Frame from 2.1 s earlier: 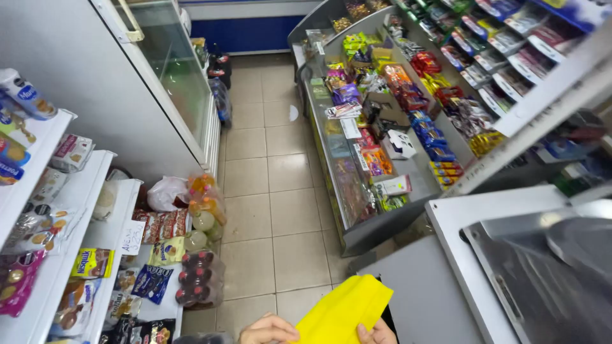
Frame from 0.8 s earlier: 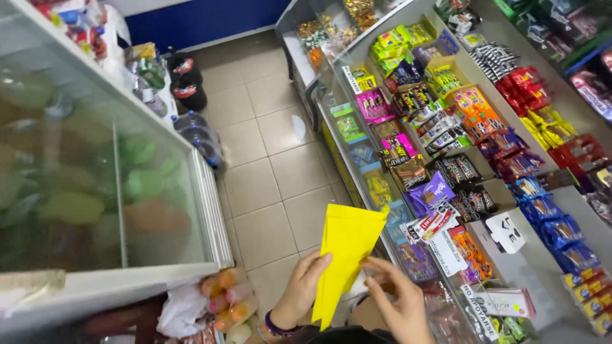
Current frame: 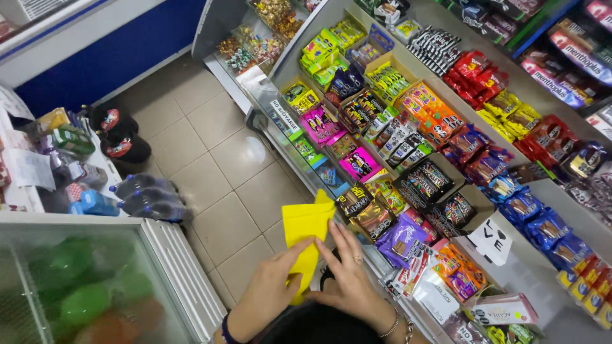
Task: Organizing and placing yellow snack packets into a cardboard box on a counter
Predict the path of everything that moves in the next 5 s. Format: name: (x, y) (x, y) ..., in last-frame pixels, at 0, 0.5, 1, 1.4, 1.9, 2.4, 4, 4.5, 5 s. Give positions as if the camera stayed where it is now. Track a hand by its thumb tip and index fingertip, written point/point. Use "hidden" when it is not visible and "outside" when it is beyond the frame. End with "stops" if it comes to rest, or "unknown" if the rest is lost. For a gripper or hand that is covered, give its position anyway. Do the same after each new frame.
yellow cloth: (306, 239) (301, 211) (278, 193) (296, 201) (400, 244) (386, 301) (438, 285) (381, 283) (338, 281)
dark brown Shot snack packet: (354, 201) (354, 201) (348, 197) (325, 169) (364, 255) (441, 297) (561, 319) (502, 264) (512, 262)
left hand: (297, 278)/(312, 241) (279, 207)/(274, 202) (262, 181)/(274, 186) (298, 177)/(319, 188) (373, 195)/(410, 218) (402, 265)/(432, 292) (411, 238)/(430, 264) unknown
right hand: (307, 291)/(316, 239) (310, 213)/(323, 192) (341, 214)/(345, 179) (295, 194)/(325, 159) (347, 276)/(357, 264) (419, 310)/(458, 295) (567, 323)/(545, 302) (498, 266)/(502, 269) (513, 281)/(517, 274)

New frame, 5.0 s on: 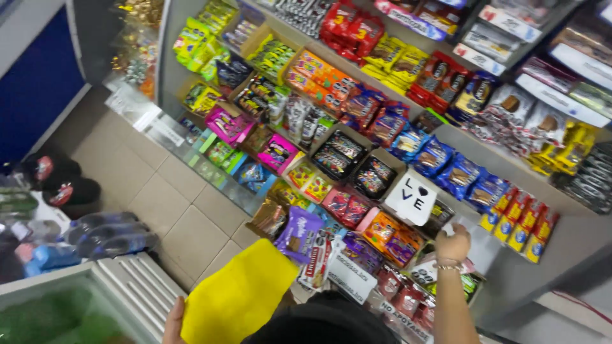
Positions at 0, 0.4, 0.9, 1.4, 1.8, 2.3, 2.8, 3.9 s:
yellow cloth: (237, 296) (192, 264) (179, 244) (208, 241) (236, 248) (245, 253) (256, 262) (252, 250)
gold-brown snack packet: (270, 219) (270, 219) (271, 214) (197, 259) (223, 288) (195, 307) (220, 297) (318, 288)
left hand: (175, 301)/(200, 289) (152, 276)/(172, 260) (146, 242)/(174, 229) (183, 221)/(216, 232) (189, 229)/(242, 231) (199, 253)/(251, 246) (223, 291)/(252, 265) (194, 241)/(255, 230)
right hand: (446, 234)/(449, 225) (304, 249)/(306, 231) (263, 231)/(277, 196) (201, 289)/(189, 243) (233, 308)/(250, 271) (190, 328)/(195, 282) (213, 318)/(229, 272) (326, 304)/(316, 259)

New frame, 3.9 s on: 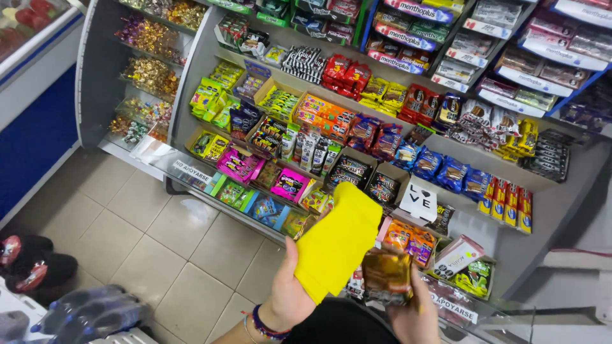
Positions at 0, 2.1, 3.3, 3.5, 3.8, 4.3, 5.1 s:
yellow cloth: (337, 242) (334, 276) (223, 293) (194, 324) (202, 306) (221, 276) (255, 249)
gold-brown snack packet: (387, 276) (462, 222) (452, 224) stops
gold-brown snack packet: (311, 230) (311, 230) (301, 230) (288, 223) (284, 220) (276, 213) (246, 270)
left hand: (287, 242)/(331, 227) (301, 266)/(313, 261) (184, 313)/(200, 292) (160, 336)/(175, 318) (166, 315)/(188, 299) (197, 276)/(221, 259) (230, 239)/(265, 222)
right hand: (401, 287)/(381, 250) (464, 223)/(474, 227) (301, 248)/(287, 237) (300, 233)/(284, 231) (306, 225)/(302, 228) (278, 223)/(274, 209) (241, 304)/(233, 261)

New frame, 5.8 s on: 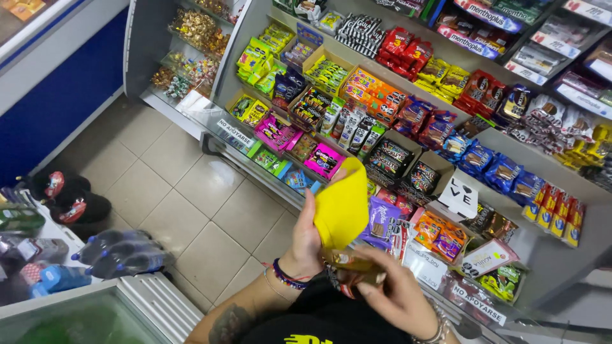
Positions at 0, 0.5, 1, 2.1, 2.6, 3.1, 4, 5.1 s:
yellow cloth: (340, 207) (363, 210) (409, 277) hidden hidden (332, 250) (311, 262) (284, 252)
gold-brown snack packet: (352, 266) (373, 233) (480, 240) (507, 223) stops
purple Milka packet: (382, 223) (382, 223) (382, 223) (382, 223) (382, 223) (382, 223) (382, 223) (379, 210)
pink and white flat box: (490, 258) (490, 258) (490, 258) (490, 258) (490, 258) (482, 259) (475, 265) (478, 272)
left hand: (308, 190)/(348, 175) (341, 210)/(374, 189) (380, 234)/(420, 241) unknown
right hand: (362, 281)/(357, 247) (348, 271)/(375, 219) (444, 255)/(461, 218) (497, 242)/(510, 237) (488, 239)/(507, 246) (478, 257)/(487, 255) (484, 288)/(481, 282) (367, 220)/(397, 206)

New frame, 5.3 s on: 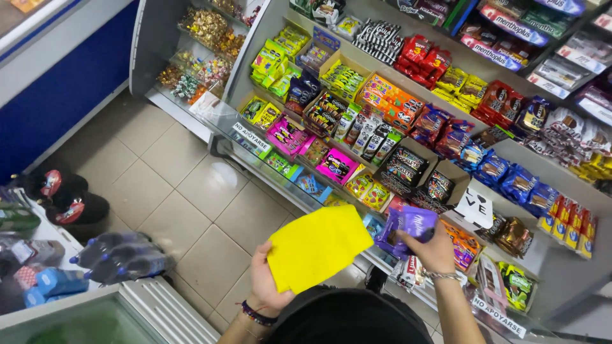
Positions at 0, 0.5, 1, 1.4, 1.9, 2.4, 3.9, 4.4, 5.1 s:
yellow cloth: (318, 248) (374, 258) (433, 238) (415, 223) (416, 271) (458, 248) (364, 264) (367, 264) (328, 288)
purple Milka packet: (417, 226) (405, 247) (388, 272) (425, 282) (451, 259) (463, 285) (525, 248) (529, 243) (530, 245)
left hand: (278, 243)/(301, 231) (365, 223)/(404, 234) (384, 208)/(426, 255) (374, 197)/(418, 198) (402, 233)/(441, 235) (419, 220)/(456, 213) (333, 259)/(339, 257) (332, 262)/(344, 257) (283, 301)/(305, 284)
right hand: (399, 234)/(426, 222) (384, 281)/(405, 232) (368, 307)/(365, 287) (420, 311)/(404, 282) (439, 265)/(471, 242) (445, 304)/(466, 267) (515, 244)/(528, 248) (519, 246)/(535, 247) (471, 218)/(481, 210)

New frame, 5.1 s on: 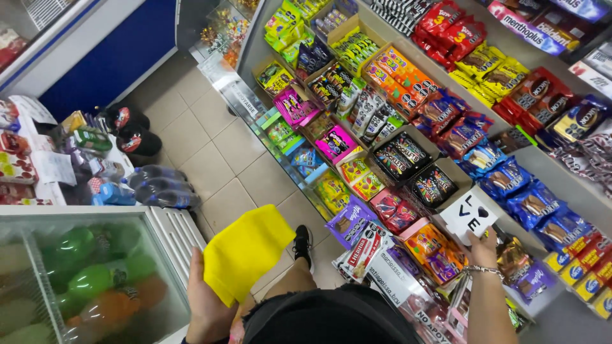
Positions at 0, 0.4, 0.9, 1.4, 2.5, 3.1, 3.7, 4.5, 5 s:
yellow cloth: (246, 252) (235, 261) (251, 259) (268, 257) (242, 203) (229, 216) (251, 214) (244, 214) (322, 205)
purple Milka packet: (534, 281) (534, 281) (534, 284) (536, 277) (512, 280) stops
purple Milka packet: (351, 221) (351, 221) (351, 221) (351, 221) (351, 221) (351, 221) (348, 220) (342, 219) (349, 236)
left hand: (194, 250)/(226, 242) (186, 258)/(211, 257) unknown
right hand: (470, 231)/(488, 226) (462, 228)/(477, 220) (519, 287)/(539, 302) (520, 281)/(537, 292) outside (374, 223)/(395, 228) (339, 227)/(373, 209) (340, 212)/(351, 222) (379, 214)/(362, 187)

